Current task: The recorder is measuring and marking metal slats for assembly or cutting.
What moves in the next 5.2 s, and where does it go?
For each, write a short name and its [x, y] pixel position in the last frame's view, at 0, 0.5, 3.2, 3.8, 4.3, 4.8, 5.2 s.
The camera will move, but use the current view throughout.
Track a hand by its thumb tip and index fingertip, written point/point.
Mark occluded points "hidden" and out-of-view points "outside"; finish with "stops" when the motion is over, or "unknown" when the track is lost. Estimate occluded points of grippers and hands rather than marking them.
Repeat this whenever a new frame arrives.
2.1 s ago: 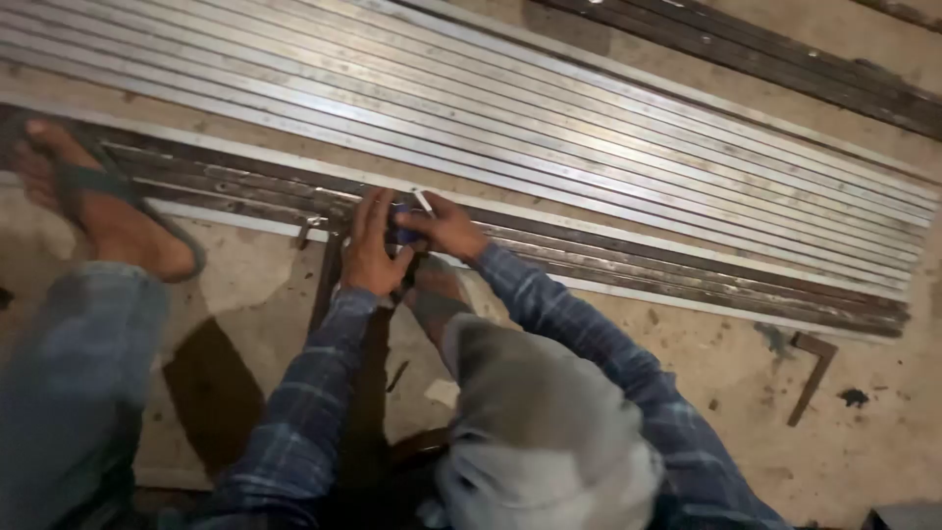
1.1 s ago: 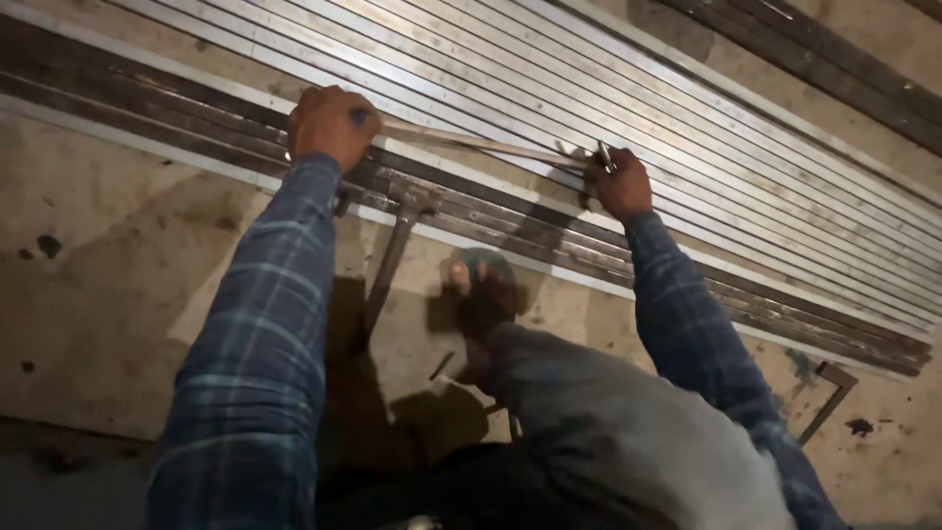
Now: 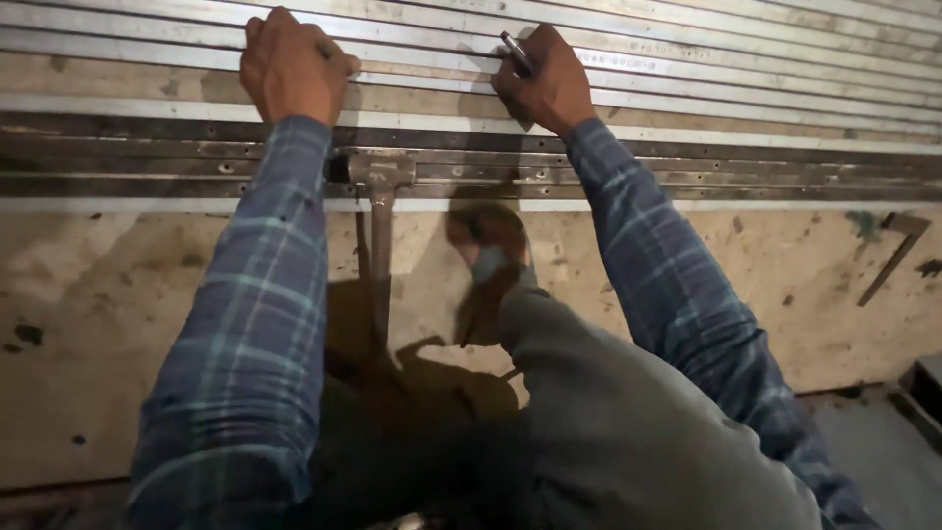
silver marker pen: [517, 52] [510, 53] [459, 92] stops
left hand: [354, 62]/[330, 69] [343, 64]/[334, 62] [333, 66]/[315, 63] unknown
right hand: [499, 66]/[517, 62] [486, 72]/[504, 61] [429, 92]/[431, 84] stops

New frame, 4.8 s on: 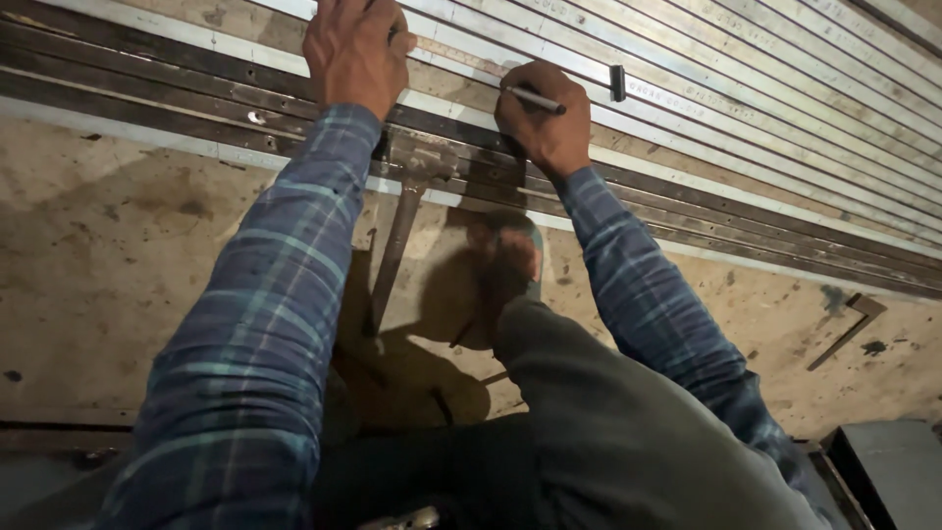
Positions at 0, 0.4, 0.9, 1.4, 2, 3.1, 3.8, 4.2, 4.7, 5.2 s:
blue tape measure: [391, 34] [392, 38] [398, 31] [398, 27] [401, 22] [396, 28] [398, 25] [397, 28] [399, 15] [407, 15]
silver marker pen: [534, 99] [536, 100] [572, 121] [587, 102] [587, 109] [550, 98] [552, 96] [548, 95] [586, 110] [597, 91]
left hand: [412, 40]/[393, 33] [411, 42]/[394, 38] [415, 36]/[404, 35] [423, 35]/[409, 29] [423, 35]/[411, 29] [423, 36]/[405, 30] [425, 35]/[406, 31] [424, 36]/[407, 32] [429, 26]/[416, 25] [430, 24]/[418, 26]
right hand: [503, 93]/[509, 84] [504, 93]/[511, 85] [558, 92]/[561, 75] [565, 78]/[570, 71] [566, 80]/[571, 72] [515, 85]/[528, 83] [514, 85]/[527, 82] [514, 85]/[526, 83] [561, 83]/[565, 77] [568, 74]/[579, 66]

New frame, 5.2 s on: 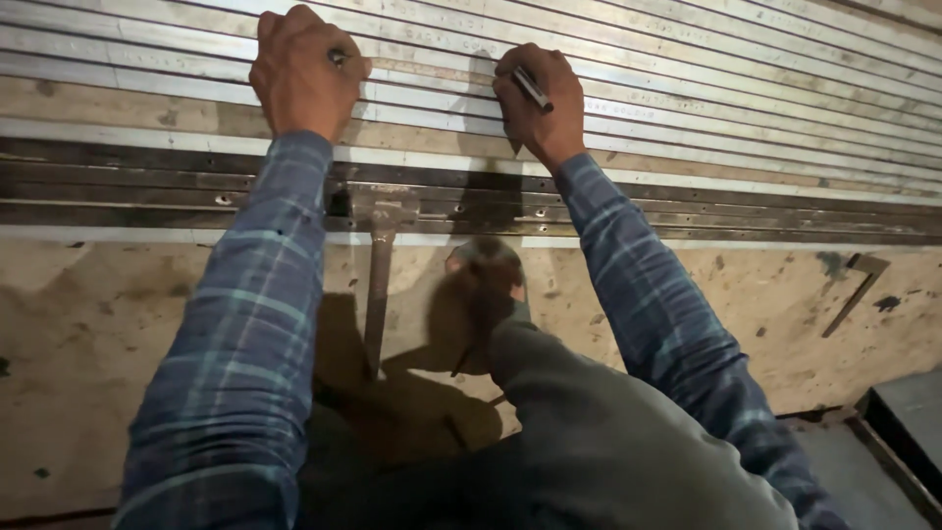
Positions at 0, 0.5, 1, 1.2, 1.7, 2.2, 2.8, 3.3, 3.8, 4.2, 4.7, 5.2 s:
silver marker pen: [531, 88] [534, 79] [534, 81] [532, 80] [494, 92] [496, 91] [494, 90] [529, 105] [528, 96] [530, 93] [493, 105] [498, 85]
right hand: [500, 79]/[508, 69] [503, 75]/[506, 65] [507, 76]/[511, 63] [500, 73]/[507, 59] [456, 91]/[464, 82] [461, 89]/[470, 82] [459, 88]/[466, 84] [504, 81]/[502, 73] [508, 73]/[509, 66] [507, 71]/[511, 64] [474, 84]/[478, 63] [460, 79]/[467, 71]

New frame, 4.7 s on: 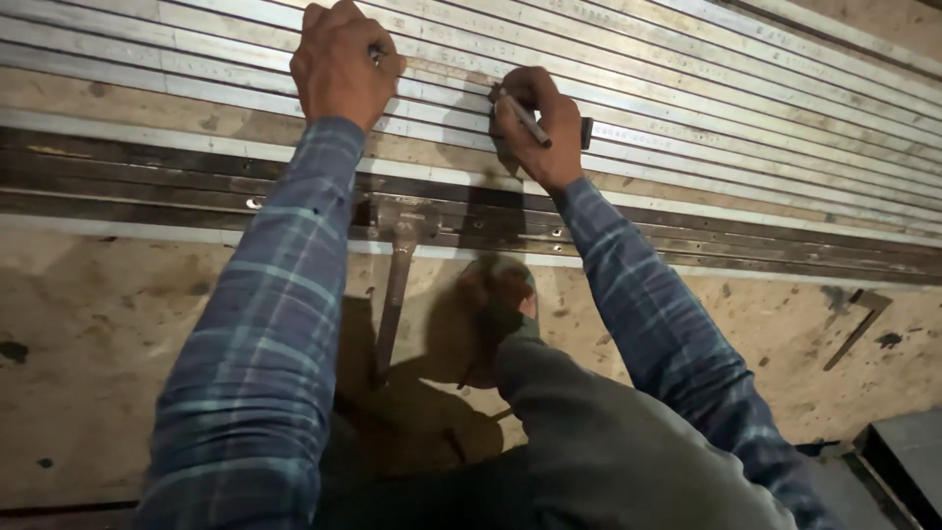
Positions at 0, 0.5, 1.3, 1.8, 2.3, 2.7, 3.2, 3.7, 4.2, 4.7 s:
blue tape measure: [375, 53] [365, 51] [361, 49] [356, 50] [360, 49] [362, 52] [353, 64] [297, 221] [321, 277] [328, 290]
silver marker pen: [524, 118] [530, 99] [523, 101] [520, 102] [520, 102] [520, 102] [606, 123] [604, 138] [585, 133] [601, 142]
black marker cap: [586, 132] [586, 132] [586, 132] [586, 132] [586, 132] [586, 132] [594, 128] [603, 123] [581, 120] [594, 129]
small metal punch: [362, 213] [362, 213] [362, 213] [362, 213] [362, 213] [362, 213] [362, 213] [362, 213] [362, 213] [334, 243]
left hand: [397, 61]/[385, 59] [402, 58]/[382, 58] [402, 55]/[382, 57] [398, 57]/[381, 59] [400, 58]/[382, 60] [399, 59]/[384, 59] [391, 67]/[370, 53] [309, 194]/[281, 179] [334, 249]/[303, 237] [324, 225]/[309, 213]
right hand: [508, 97]/[512, 77] [495, 91]/[502, 84] [489, 91]/[497, 88] [488, 94]/[499, 90] [488, 97]/[496, 93] [488, 97]/[496, 94] [582, 95]/[583, 84] [591, 133]/[602, 106] [574, 125]/[583, 101] [583, 139]/[601, 109]

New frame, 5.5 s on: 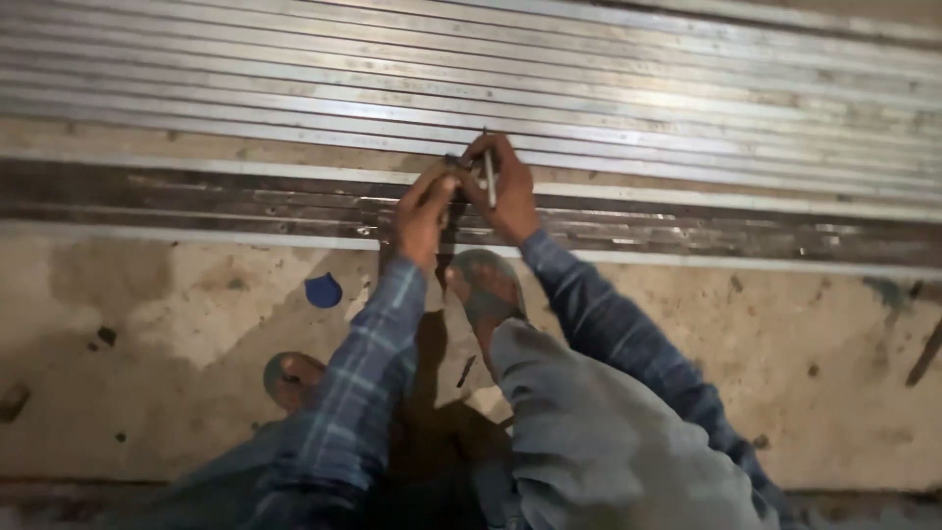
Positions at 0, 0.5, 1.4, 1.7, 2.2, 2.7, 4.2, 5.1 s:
silver marker pen: [489, 171] [508, 148] [477, 204] [447, 207] [339, 158] stops
black marker cap: [453, 160] [438, 156] [460, 240] [439, 244] [320, 197] stops
metal hammer: [387, 253] [387, 253] [387, 253] [387, 253] [461, 124] [511, 138] [508, 154] [506, 156]
small metal punch: hidden hidden hidden [369, 201] [391, 89] [458, 72] [440, 76] [440, 81]
left hand: [451, 185]/[450, 175] [448, 162]/[444, 142] [424, 238]/[401, 182] [402, 231]/[386, 194] [413, 115]/[390, 78] [438, 110]/[459, 80] [433, 85]/[433, 78] [432, 90]/[429, 75]
right hand: [466, 170]/[480, 150] [489, 136]/[477, 142] [457, 211]/[476, 219] [441, 207]/[461, 215] [447, 151]/[465, 142] [491, 141]/[505, 142] [489, 159]/[498, 156] [489, 162]/[498, 159]

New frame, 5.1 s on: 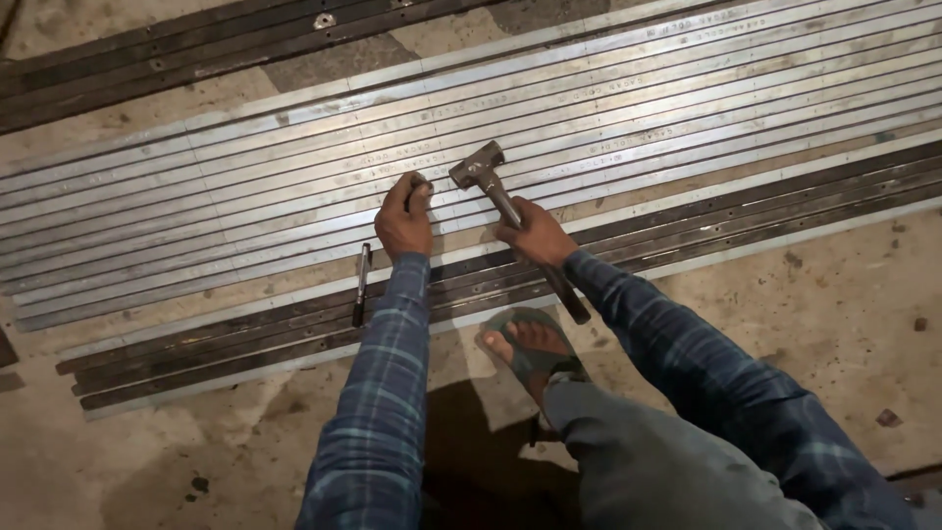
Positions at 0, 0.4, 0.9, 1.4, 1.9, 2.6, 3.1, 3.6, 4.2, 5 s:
metal hammer: [512, 218] [515, 215] [480, 229] [524, 250] [530, 234] [529, 236] [528, 235] [522, 236] [529, 227] [523, 228]
left hand: [424, 188]/[417, 177] [429, 191]/[424, 179] [429, 195]/[426, 180] [415, 192]/[408, 181] [433, 204]/[427, 194] [432, 202]/[424, 192] [432, 200]/[426, 192] [437, 206]/[431, 196] stops
right hand: [498, 231]/[505, 224] [506, 211]/[508, 236] [488, 242]/[501, 226] [518, 245]/[527, 259] [527, 231]/[527, 246] [523, 234]/[523, 248] [522, 233]/[524, 246] [514, 236]/[524, 242] stops

